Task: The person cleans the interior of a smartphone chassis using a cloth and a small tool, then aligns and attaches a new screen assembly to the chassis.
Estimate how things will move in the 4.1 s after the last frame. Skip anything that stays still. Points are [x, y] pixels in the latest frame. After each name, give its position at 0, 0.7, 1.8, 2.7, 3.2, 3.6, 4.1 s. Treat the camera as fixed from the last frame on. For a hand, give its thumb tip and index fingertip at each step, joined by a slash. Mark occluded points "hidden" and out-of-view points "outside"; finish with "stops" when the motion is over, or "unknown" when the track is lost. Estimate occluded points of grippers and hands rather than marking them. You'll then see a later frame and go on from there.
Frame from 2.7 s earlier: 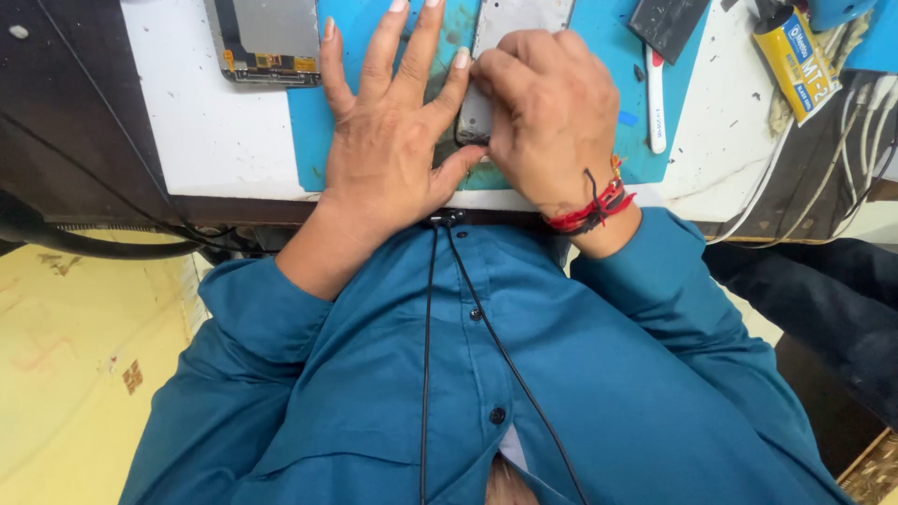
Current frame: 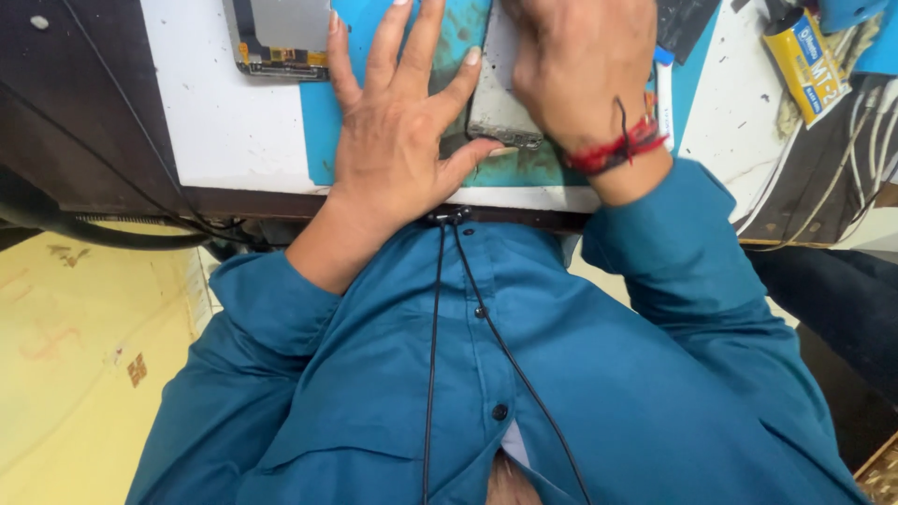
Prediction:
gray smartphone chassis: [514, 63] [510, 50] hidden [489, 79] stops
small blue scraping tool: [657, 53] [620, 101] [647, 114] [610, 91] [586, 76] [587, 86] hidden
left hand: [492, 152]/[469, 72] [533, 158]/[458, 11] [464, 59]/outside [438, 130]/[401, 38] [438, 125]/[405, 41] stops
right hand: [536, 40]/[507, 9] [590, 83]/[598, 73] [619, 97]/[631, 74] [462, 39]/[445, 20] [465, 57]/[445, 41] [463, 56]/[443, 38] [466, 52]/[449, 34]

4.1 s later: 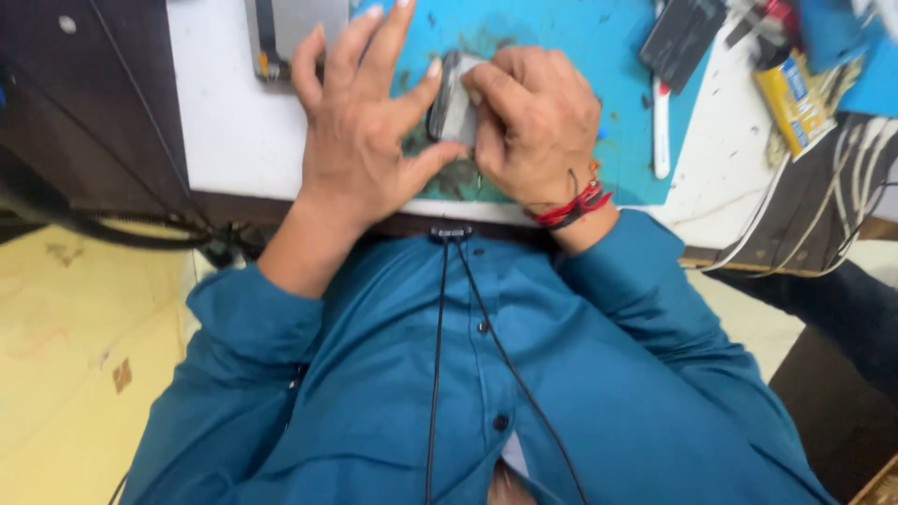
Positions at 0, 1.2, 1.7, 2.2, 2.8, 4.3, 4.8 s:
left hand: [457, 155]/[431, 79] [458, 149]/[437, 74] [453, 149]/[437, 73] [452, 151]/[441, 71] [454, 151]/[448, 63] stops
right hand: [488, 89]/[475, 72] [476, 112]/[459, 96] [469, 118]/[453, 100] [474, 116]/[458, 101] [470, 126]/[455, 113] [472, 139]/[448, 127] [477, 126]/[453, 113]

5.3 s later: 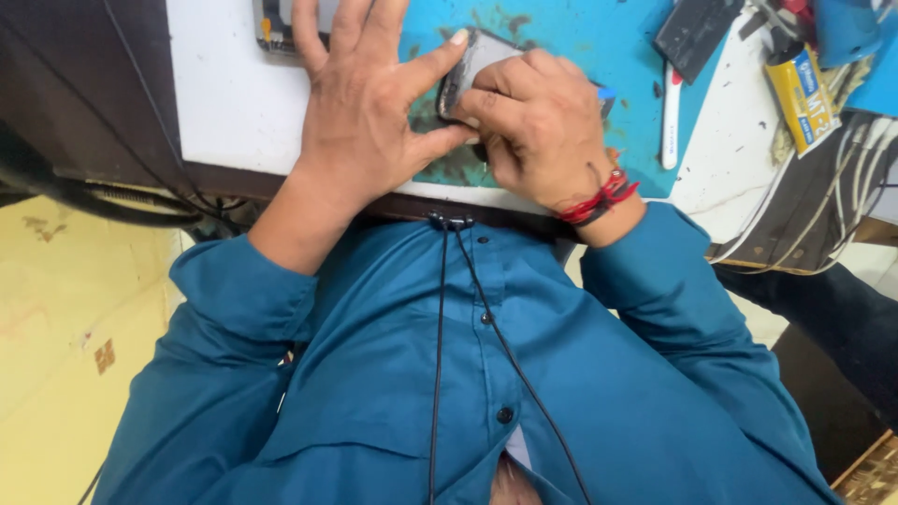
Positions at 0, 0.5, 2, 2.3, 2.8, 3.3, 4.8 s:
gray smartphone chassis: [522, 101] [517, 99] [518, 100] [521, 108] [518, 106] [522, 106] [497, 108]
left hand: [463, 133]/[457, 43] [459, 136]/[452, 46] [452, 134]/[454, 48] [458, 137]/[455, 50] [458, 136]/[456, 45] [460, 137]/[452, 49] [490, 137]/[461, 9]
right hand: [485, 117]/[461, 104] [477, 118]/[455, 103] [477, 105]/[456, 90] [475, 124]/[454, 108] [476, 121]/[454, 103] [498, 121]/[484, 117] unknown

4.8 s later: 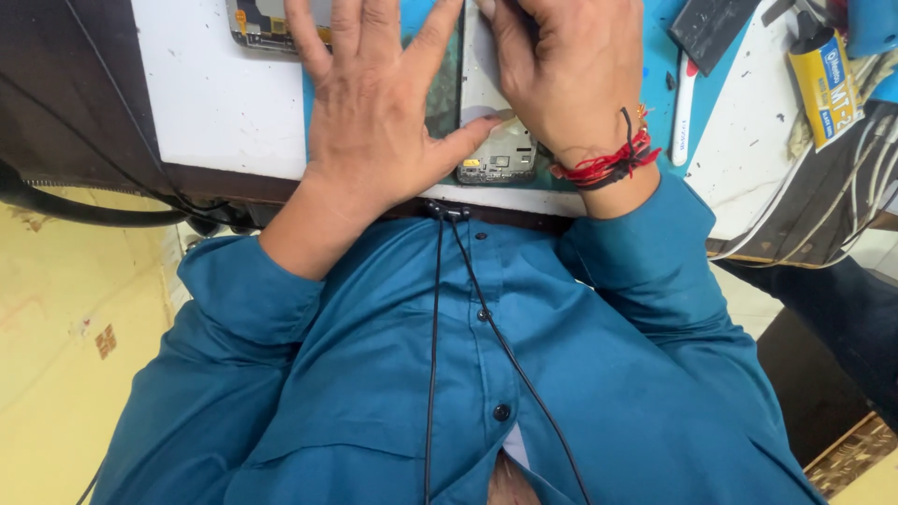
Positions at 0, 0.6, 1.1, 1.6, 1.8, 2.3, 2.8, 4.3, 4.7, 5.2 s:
gray smartphone chassis: [500, 91] [499, 91] [501, 92] [500, 89] [498, 80] [500, 84] [501, 91] [495, 76] [497, 73] [499, 70]
small blue scraping tool: hidden hidden hidden [638, 72] [634, 74] [644, 67] [646, 55] [645, 34] [640, 42] [622, 121]
left hand: [493, 122]/outside [485, 121]/outside [487, 126]/outside [487, 124]/outside [489, 127]/outside [491, 123]/outside [490, 127]/outside [491, 180]/outside stops

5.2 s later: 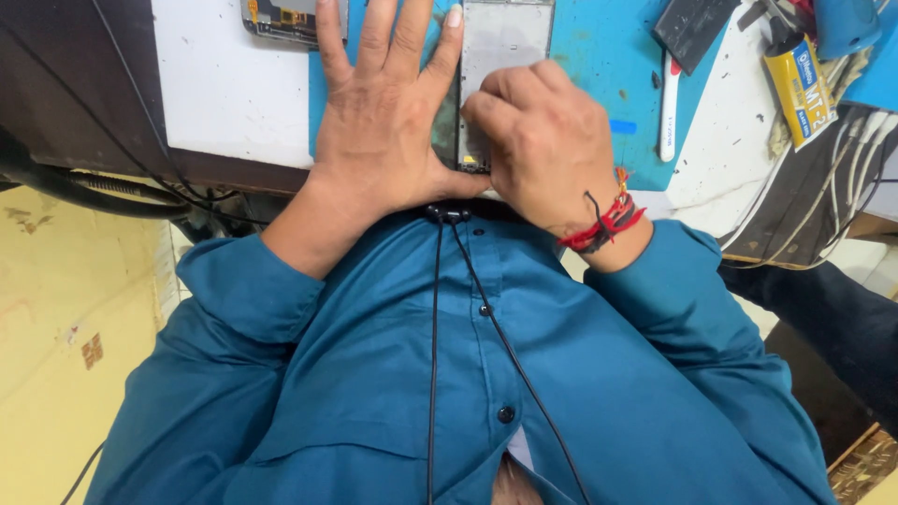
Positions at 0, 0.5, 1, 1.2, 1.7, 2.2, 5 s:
gray smartphone chassis: [502, 79] [501, 88] [511, 73] [509, 57] [519, 25] [513, 66] [501, 56]
small blue scraping tool: [617, 126] [607, 144] [589, 140] [593, 117] [638, 47] [620, 102] [666, 138]
left hand: [491, 181]/[453, 10] [482, 176]/[450, 11] [501, 175]/[455, 42] [508, 169]/[446, 47] [469, 49]/[464, 8] [461, 117]/[460, 85] [465, 78]/[484, 27]
right hand: [494, 127]/[473, 112] [494, 175]/[466, 164] [533, 115]/[578, 71] [529, 105]/[568, 57] [607, 42]/outside [610, 86]/[606, 69] [552, 64]/[545, 45]

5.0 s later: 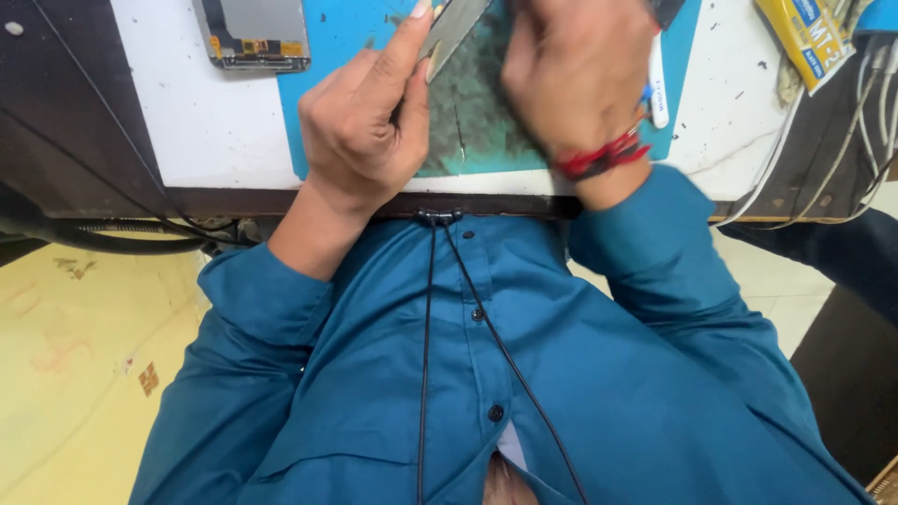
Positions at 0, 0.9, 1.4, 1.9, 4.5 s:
small blue scraping tool: [645, 93] [558, 19] [553, 18] [547, 16] hidden
left hand: [423, 60]/[425, 3] [419, 56]/outside [425, 55]/outside [426, 53]/outside [439, 65]/[463, 14]
right hand: [514, 31]/[501, 11] [541, 13]/[539, 17] [518, 29]/[512, 18] [520, 21]/[513, 11] unknown

